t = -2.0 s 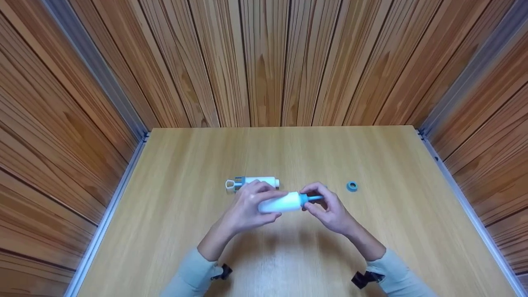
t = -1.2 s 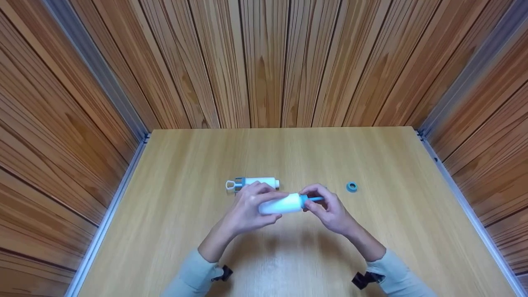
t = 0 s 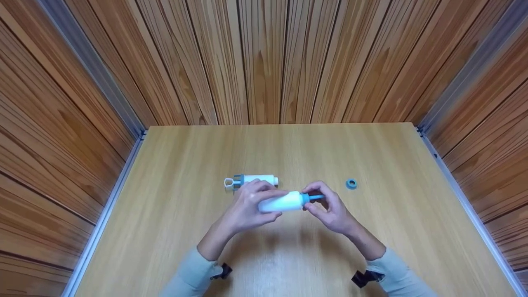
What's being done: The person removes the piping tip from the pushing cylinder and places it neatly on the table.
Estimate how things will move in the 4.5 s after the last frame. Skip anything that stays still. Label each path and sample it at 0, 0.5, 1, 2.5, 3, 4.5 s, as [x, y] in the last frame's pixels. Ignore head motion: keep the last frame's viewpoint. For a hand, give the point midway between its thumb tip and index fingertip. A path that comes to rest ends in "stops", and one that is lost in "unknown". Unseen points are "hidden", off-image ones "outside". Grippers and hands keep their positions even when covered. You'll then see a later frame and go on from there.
white pushing cylinder with plunger: [271, 204] [270, 203] [269, 204] [263, 201] [258, 200] [254, 205]
left hand: [289, 204] [289, 204] [288, 203] [280, 199] [273, 198] [267, 206]

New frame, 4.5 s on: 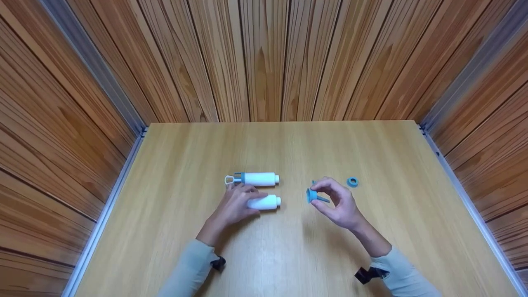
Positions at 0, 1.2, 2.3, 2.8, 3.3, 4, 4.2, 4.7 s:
long blue piping tip: [322, 199] [321, 200] [319, 199] [312, 195] [308, 196] stops
blue screw ring: [312, 196] [310, 196] [310, 196] [304, 193] [300, 193] [297, 193] stops
left hand: [268, 204] [269, 207] [279, 198] [289, 194] [295, 193] stops
right hand: [316, 196] [315, 198] [314, 198] [309, 194] [304, 194] stops

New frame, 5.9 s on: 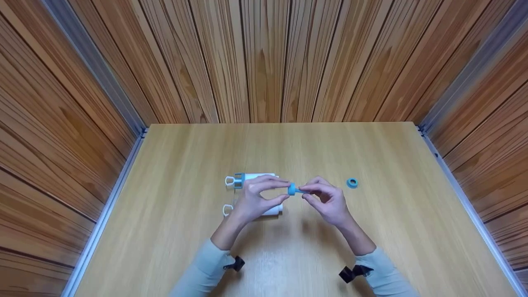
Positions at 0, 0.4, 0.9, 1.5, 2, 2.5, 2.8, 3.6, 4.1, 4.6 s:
blue screw ring: [292, 190] [294, 191] [296, 191] [297, 191] [297, 190] [300, 193] [300, 192] [303, 192] [314, 189] [323, 185]
right hand: [306, 194] [304, 195] [305, 195] [308, 192] [304, 191] [303, 195] [304, 194] [306, 193] [317, 191] [327, 187]

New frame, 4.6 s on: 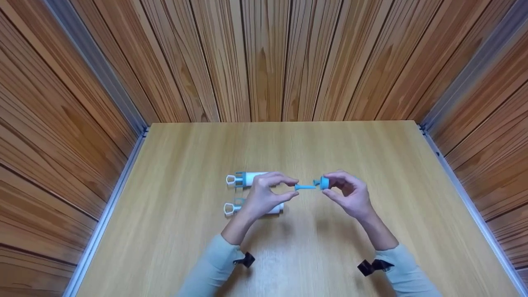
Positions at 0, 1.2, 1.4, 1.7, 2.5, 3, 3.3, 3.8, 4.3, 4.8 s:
long blue piping tip: [304, 187] [329, 188] [331, 188] [330, 193] [328, 204] [328, 207] [326, 203] [326, 206] stops
blue screw ring: [324, 183] [355, 185] [358, 187] [359, 190] [359, 199] [359, 202] [359, 203] stops
left hand: [302, 188] [326, 188] [328, 190] [329, 194] [326, 204] stops
right hand: [327, 185] [359, 188] [362, 190] [364, 193] [364, 200] [362, 204] stops

